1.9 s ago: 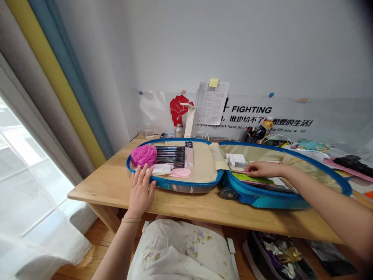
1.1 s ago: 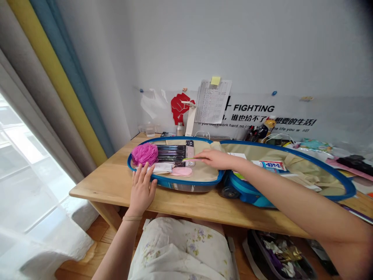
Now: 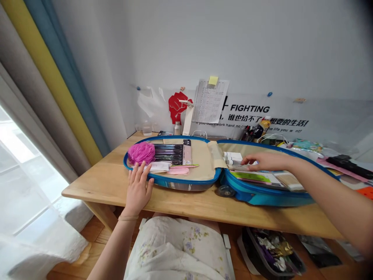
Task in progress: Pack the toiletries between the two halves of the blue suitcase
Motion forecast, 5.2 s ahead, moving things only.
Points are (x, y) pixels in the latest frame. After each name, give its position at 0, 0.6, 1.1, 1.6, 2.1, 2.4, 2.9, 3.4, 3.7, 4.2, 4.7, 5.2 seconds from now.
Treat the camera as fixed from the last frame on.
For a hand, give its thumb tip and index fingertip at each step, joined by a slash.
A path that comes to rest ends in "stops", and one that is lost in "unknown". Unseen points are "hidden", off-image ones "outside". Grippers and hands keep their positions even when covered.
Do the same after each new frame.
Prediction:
green toothbrush packet: (249, 175) (241, 171) (229, 145) (185, 166) (182, 168) (187, 166) stops
green toothbrush packet: (254, 179) (254, 179) (254, 179) (254, 179) (254, 179) (254, 179) (254, 179) (252, 181) (251, 168) (198, 155) (181, 169) (186, 168)
right hand: (246, 168)/(242, 166) (251, 176)/(251, 175) (234, 151)/(231, 146) (190, 167)/(188, 166) (192, 169)/(186, 167) (202, 161)/(195, 157) (256, 185)/(246, 177) (252, 186)/(254, 183) (248, 171)/(252, 173) (205, 158)/(196, 154) (185, 172)/(180, 169) (219, 145)/(214, 146)

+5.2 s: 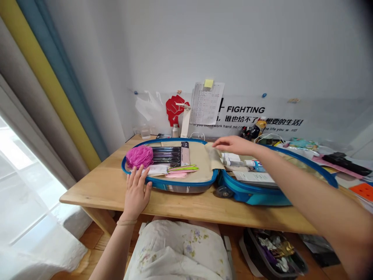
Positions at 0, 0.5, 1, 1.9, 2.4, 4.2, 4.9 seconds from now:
slim cream tube: (238, 169) (238, 169) (235, 168) (239, 144) (181, 161) (179, 166) (179, 166)
large printed toothpaste tube: (256, 165) (258, 163) (262, 166) (262, 166) (262, 166) (257, 160) (169, 152)
right hand: (215, 147)/(211, 147) (255, 167)/(251, 164) (242, 173)/(241, 167) (246, 146)/(243, 148) (189, 159)/(180, 157) (255, 161)/(254, 160) (170, 155)/(170, 152)

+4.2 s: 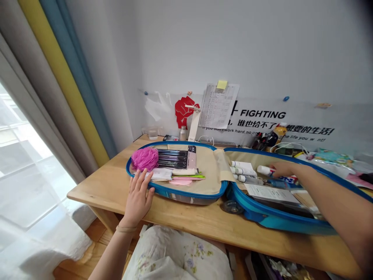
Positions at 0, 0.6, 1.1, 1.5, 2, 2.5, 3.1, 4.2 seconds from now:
large printed toothpaste tube: (274, 173) (175, 157) (171, 165) stops
small blue bottle: hidden hidden (278, 184) (278, 184) (278, 184) hidden hidden (189, 158)
right hand: (271, 173)/(270, 172) (175, 160)/(175, 155) (167, 162)/(167, 162) (191, 141)/(187, 140) (257, 166)/(258, 167) unknown

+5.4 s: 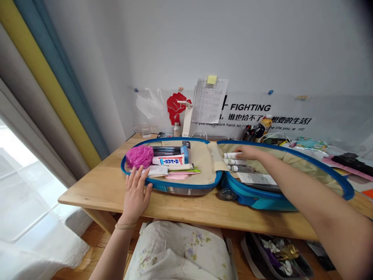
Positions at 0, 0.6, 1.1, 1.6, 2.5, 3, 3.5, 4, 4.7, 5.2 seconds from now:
small white tube: (233, 156) (195, 146) (163, 160) (156, 164) stops
small white tube: (237, 162) hidden hidden hidden (235, 161) (220, 138) (172, 152) (162, 156) stops
right hand: (233, 155)/(233, 154) (201, 146)/(199, 143) (168, 158)/(165, 158) (163, 160)/(160, 161) (241, 162)/(236, 160) (220, 142)/(219, 140) (174, 155)/(174, 153) (163, 157)/(164, 155) (230, 154)/(232, 153) (236, 154)/(238, 151)

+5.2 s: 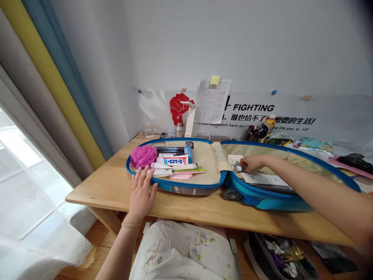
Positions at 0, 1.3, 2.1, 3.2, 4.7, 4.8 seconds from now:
gray tube with white cap: (242, 168) (167, 151) stops
small white sachet: hidden hidden (269, 178) (210, 139) (195, 157) (195, 157)
right hand: (239, 154)/(242, 152) (168, 153)/(167, 149) (268, 184)/(255, 174) (210, 142)/(212, 144) (278, 186)/(254, 176) (278, 186)/(255, 177)

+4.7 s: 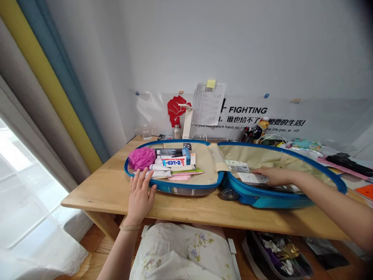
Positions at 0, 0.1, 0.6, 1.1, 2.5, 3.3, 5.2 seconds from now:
long white box: (256, 178) (256, 178) (232, 137) (163, 141) stops
long black case: hidden hidden (267, 187) (267, 187) (267, 187) (211, 165) (164, 176)
left hand: (154, 184)/(153, 170) (153, 184)/(153, 170) (153, 183)/(153, 170) (153, 184)/(153, 170) (154, 184)/(153, 170) (154, 184)/(152, 169) (159, 177)/(164, 168)
right hand: (272, 185)/(250, 176) (272, 185)/(251, 176) (245, 144)/(238, 133) (170, 146)/(167, 137) (259, 183)/(254, 181) (209, 169)/(204, 156) (228, 164)/(233, 161)

